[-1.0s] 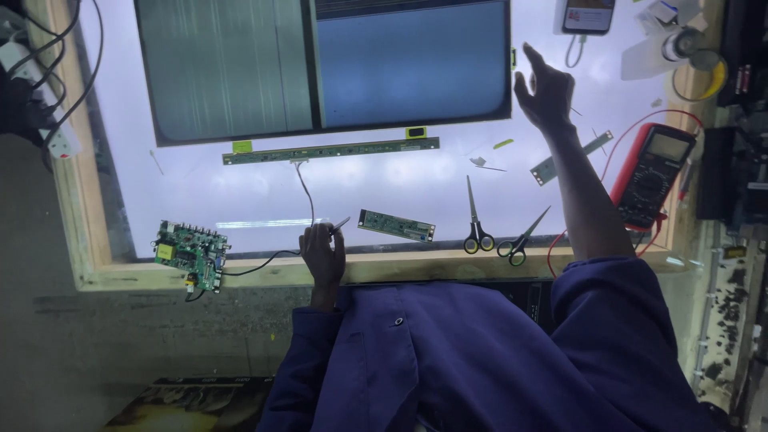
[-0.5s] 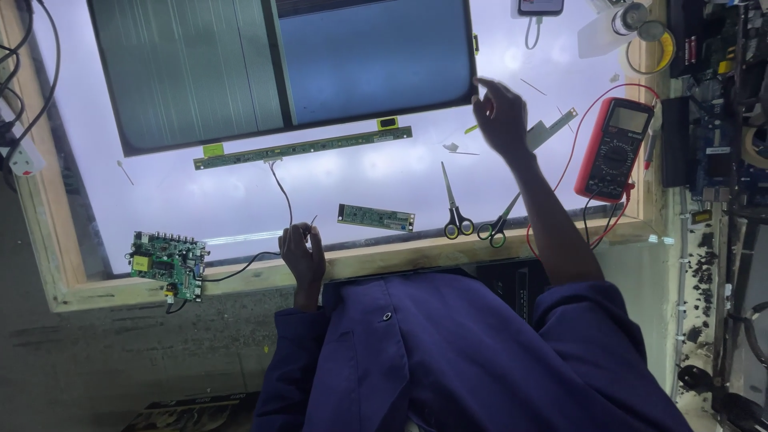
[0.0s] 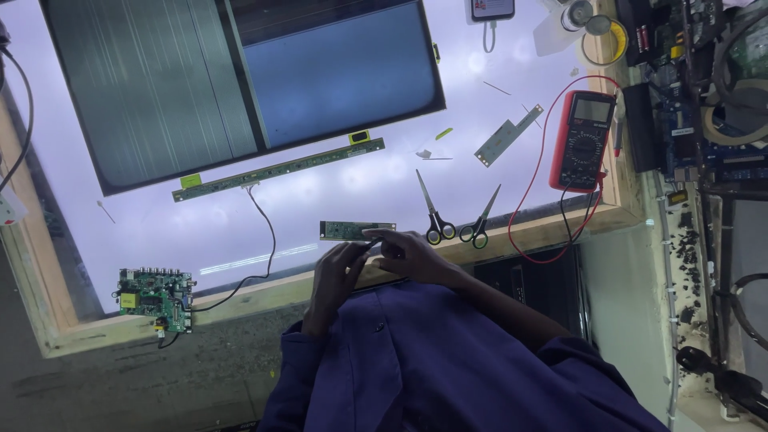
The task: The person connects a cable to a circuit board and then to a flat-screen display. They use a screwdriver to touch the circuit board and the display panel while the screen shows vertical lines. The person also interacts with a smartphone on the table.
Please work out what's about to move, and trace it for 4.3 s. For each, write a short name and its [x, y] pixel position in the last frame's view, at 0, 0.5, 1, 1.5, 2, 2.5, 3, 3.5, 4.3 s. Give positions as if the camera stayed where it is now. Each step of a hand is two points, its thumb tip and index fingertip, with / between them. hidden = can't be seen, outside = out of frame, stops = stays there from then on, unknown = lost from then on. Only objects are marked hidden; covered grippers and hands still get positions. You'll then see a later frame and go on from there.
black tweezers: [364, 248] [392, 242] [492, 166] [494, 168] [483, 172] [471, 173] stops
left hand: [370, 255]/[371, 247] [368, 261]/[372, 259] [357, 261]/[362, 260] [316, 284]/[320, 278] [259, 293]/[266, 285] [208, 289]/[217, 283] [144, 242]/[137, 219] [181, 230]/[178, 200] [182, 223]/[186, 199]
right hand: [375, 262]/[366, 234] [406, 221]/[397, 232] [482, 163]/[489, 173] [481, 175]/[480, 167] [429, 191]/[425, 174] [276, 282]/[265, 254] [281, 278]/[273, 244] stops

